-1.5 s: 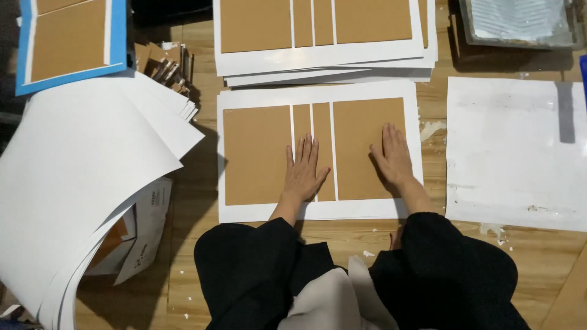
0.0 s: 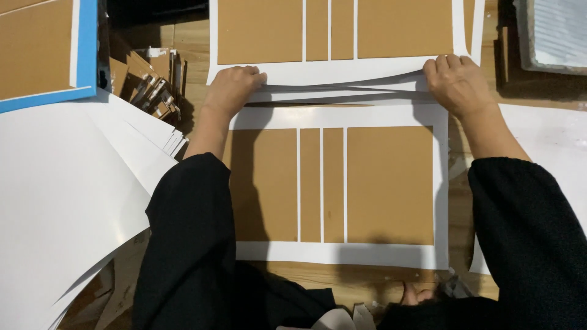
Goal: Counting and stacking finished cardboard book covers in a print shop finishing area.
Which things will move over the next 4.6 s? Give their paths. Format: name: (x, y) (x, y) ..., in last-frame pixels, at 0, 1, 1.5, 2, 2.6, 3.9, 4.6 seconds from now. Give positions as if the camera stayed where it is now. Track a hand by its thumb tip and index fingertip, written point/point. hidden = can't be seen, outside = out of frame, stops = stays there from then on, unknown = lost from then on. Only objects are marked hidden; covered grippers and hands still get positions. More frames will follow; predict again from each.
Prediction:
brown cardboard book cover on white paper: (330, 23) (323, 204) (322, 187) (322, 187) hidden hidden hidden
brown cardboard book cover on white paper: hidden (348, 0) (348, 0) (352, 23) (342, 205) hidden hidden
brown cardboard book cover on white paper: hidden hidden hidden hidden (347, 14) (339, 194) (334, 190)
left hand: (251, 82)/(257, 80) (265, 261)/(253, 246) (301, 81)/(297, 50) (282, 88)/(284, 89) (300, 253)/(295, 226) (298, 260)/(306, 247) (299, 84)/(309, 65)
right hand: (436, 68)/(440, 66) (418, 266)/(418, 262) (405, 78)/(405, 67) (421, 112)/(411, 109) (415, 250)/(409, 241) (377, 271)/(373, 261) (357, 84)/(361, 62)

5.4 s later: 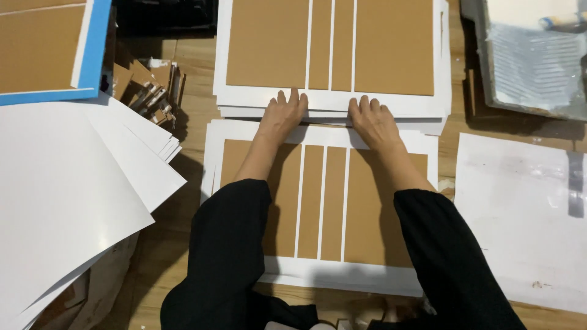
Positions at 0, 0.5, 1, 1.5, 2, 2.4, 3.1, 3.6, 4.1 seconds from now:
brown cardboard book cover on white paper: (331, 37) (335, 41) (326, 145) (322, 210) (322, 210) hidden hidden hidden hidden
brown cardboard book cover on white paper: hidden hidden (330, 17) (330, 17) (327, 46) (321, 197) (312, 199) hidden hidden
brown cardboard book cover on white paper: hidden hidden hidden hidden hidden (334, 46) (331, 37) (320, 209) (319, 215)
brown cardboard book cover on white paper: hidden hidden hidden hidden hidden hidden hidden (331, 54) (333, 38)
left hand: (286, 110)/(299, 94) (295, 95)/(301, 89) (283, 208)/(283, 204) (289, 129)/(294, 119) (286, 97)/(289, 101) (283, 267)/(285, 259) (289, 94)/(294, 86) (272, 270)/(266, 253) (279, 100)/(287, 91)
right hand: (360, 109)/(358, 101) (356, 103)/(361, 89) (367, 223)/(356, 208) (378, 131)/(373, 122) (371, 109)/(369, 107) (372, 278)/(367, 270) (383, 92)/(377, 85) (363, 276)/(361, 272) (389, 101)/(385, 95)

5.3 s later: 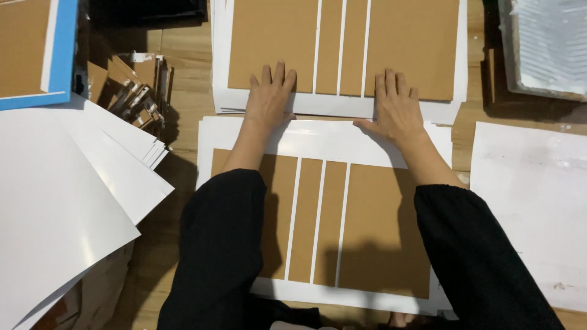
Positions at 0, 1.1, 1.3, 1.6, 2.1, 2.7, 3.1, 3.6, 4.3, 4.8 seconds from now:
brown cardboard book cover on white paper: (342, 39) (339, 148) (329, 204) (329, 204) (329, 204) hidden hidden hidden hidden hidden
brown cardboard book cover on white paper: hidden (339, 56) (339, 56) (339, 56) (338, 27) (329, 222) (329, 222) (329, 222) hidden hidden
brown cardboard book cover on white paper: hidden hidden hidden hidden hidden (342, 29) (342, 29) (340, 35) (327, 216) (327, 216)
left hand: (290, 117)/(289, 71) (269, 214)/(281, 195) (283, 294)/(273, 250) (286, 143)/(287, 114) (278, 84)/(295, 62) (286, 228)/(286, 197) (303, 113)/(303, 73) (278, 79)/(305, 60) (295, 262)/(292, 217) (314, 101)/(311, 59)
right hand: (354, 121)/(384, 74) (384, 230)/(374, 212) (369, 285)/(368, 264) (374, 132)/(370, 112) (395, 76)/(393, 63) (380, 225)/(378, 206) (376, 112)/(379, 69) (406, 82)/(401, 69) (384, 233)/(382, 212) (366, 101)/(372, 59)

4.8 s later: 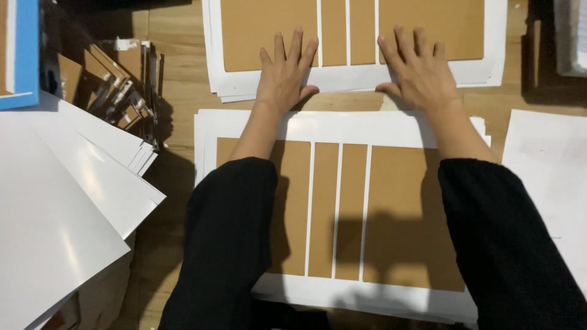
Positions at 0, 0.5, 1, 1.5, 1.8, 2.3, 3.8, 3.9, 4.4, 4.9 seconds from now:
brown cardboard book cover on white paper: (348, 20) (341, 21) (333, 74) (321, 207) (321, 207) (321, 207) hidden hidden hidden hidden
brown cardboard book cover on white paper: hidden hidden hidden (346, 12) (346, 12) (342, 71) hidden hidden hidden hidden
brown cardboard book cover on white paper: hidden hidden hidden hidden hidden hidden (334, 191) (331, 210) stops
brown cardboard book cover on white paper: hidden hidden hidden hidden hidden hidden (345, 41) (345, 41) (345, 41) (346, 12)
left hand: (318, 86)/(313, 38) (302, 70)/(323, 50) (303, 154)/(303, 148) (307, 169)/(308, 139) (276, 69)/(295, 42) (267, 140)/(272, 124) (256, 305)/(259, 255) (269, 261)/(269, 226) (328, 91)/(330, 49) (297, 57)/(315, 33)
right hand: (378, 84)/(384, 34) (394, 62)/(383, 40) (401, 139)/(391, 121) (370, 193)/(373, 167) (358, 77)/(365, 32) (396, 127)/(382, 102) (402, 296)/(394, 264) (395, 268)/(394, 244) (339, 99)/(343, 52) (386, 59)/(384, 45)

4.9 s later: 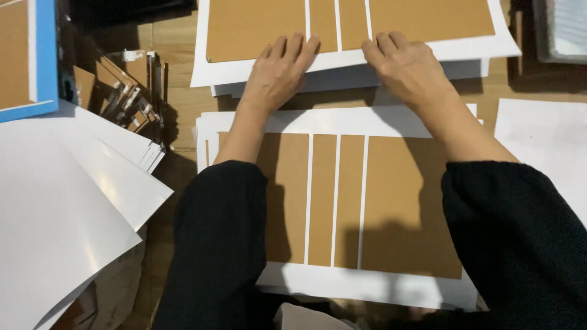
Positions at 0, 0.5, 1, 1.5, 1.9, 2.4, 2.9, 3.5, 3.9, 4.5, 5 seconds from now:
brown cardboard book cover on white paper: (338, 16) (344, 196) (344, 196) (344, 196) hidden hidden hidden hidden hidden hidden hidden
brown cardboard book cover on white paper: hidden (334, 13) (334, 13) (328, 34) (329, 203) (329, 203) (329, 203) hidden hidden hidden hidden
brown cardboard book cover on white paper: hidden hidden hidden hidden (344, 16) (332, 33) (341, 71) (331, 220) (331, 220) (331, 220) hidden
brown cardboard book cover on white paper: hidden hidden hidden hidden hidden hidden hidden (356, 22) (355, 44) (345, 59) (340, 258)
left hand: (296, 59)/(311, 35) (314, 317)/(308, 255) (334, 80)/(332, 42) (321, 100)/(321, 77) (319, 222)/(324, 192) (304, 73)/(312, 51) (308, 129)/(303, 130) (295, 114)/(300, 85) (319, 104)/(322, 57) (284, 107)/(296, 87) outside/(296, 309)
right hand: (376, 54)/(373, 40) (376, 298)/(371, 249) (350, 78)/(353, 39) (395, 84)/(390, 59) (383, 252)/(384, 212) (341, 84)/(349, 48) (404, 119)/(392, 91) (402, 120)/(397, 89) (381, 89)/(371, 66) (416, 111)/(408, 99) outside

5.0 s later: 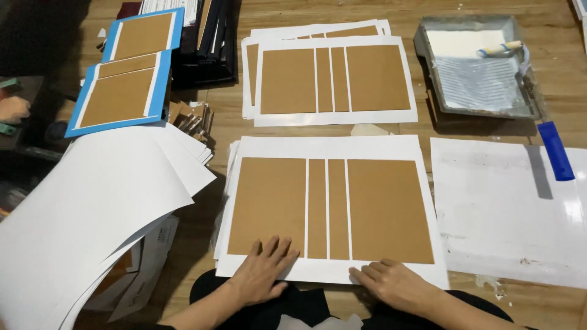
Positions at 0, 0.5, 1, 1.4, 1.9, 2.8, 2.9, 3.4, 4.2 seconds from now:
brown cardboard book cover on white paper: (331, 79) (331, 79) (334, 75) (336, 203) (333, 208) (333, 208) (333, 208) (333, 208) hidden
brown cardboard book cover on white paper: hidden hidden hidden (317, 67) (317, 67) (318, 90) (318, 88) (317, 84) (328, 209)
left hand: (284, 285)/(295, 251) (306, 134)/(301, 111) (295, 97)/(308, 80) (293, 267)/(306, 241) (305, 123)/(304, 98) (309, 129)/(305, 108) (309, 133)/(308, 105) (294, 116)/(306, 101) (308, 168)/(307, 147)
right hand: (364, 280)/(356, 269) (342, 122)/(337, 116) (341, 90)/(343, 90) (355, 269)/(351, 259) (351, 104)/(352, 90) (353, 127)/(351, 106) (351, 126)/(352, 106) (356, 104)/(355, 103) (350, 148)/(350, 138)

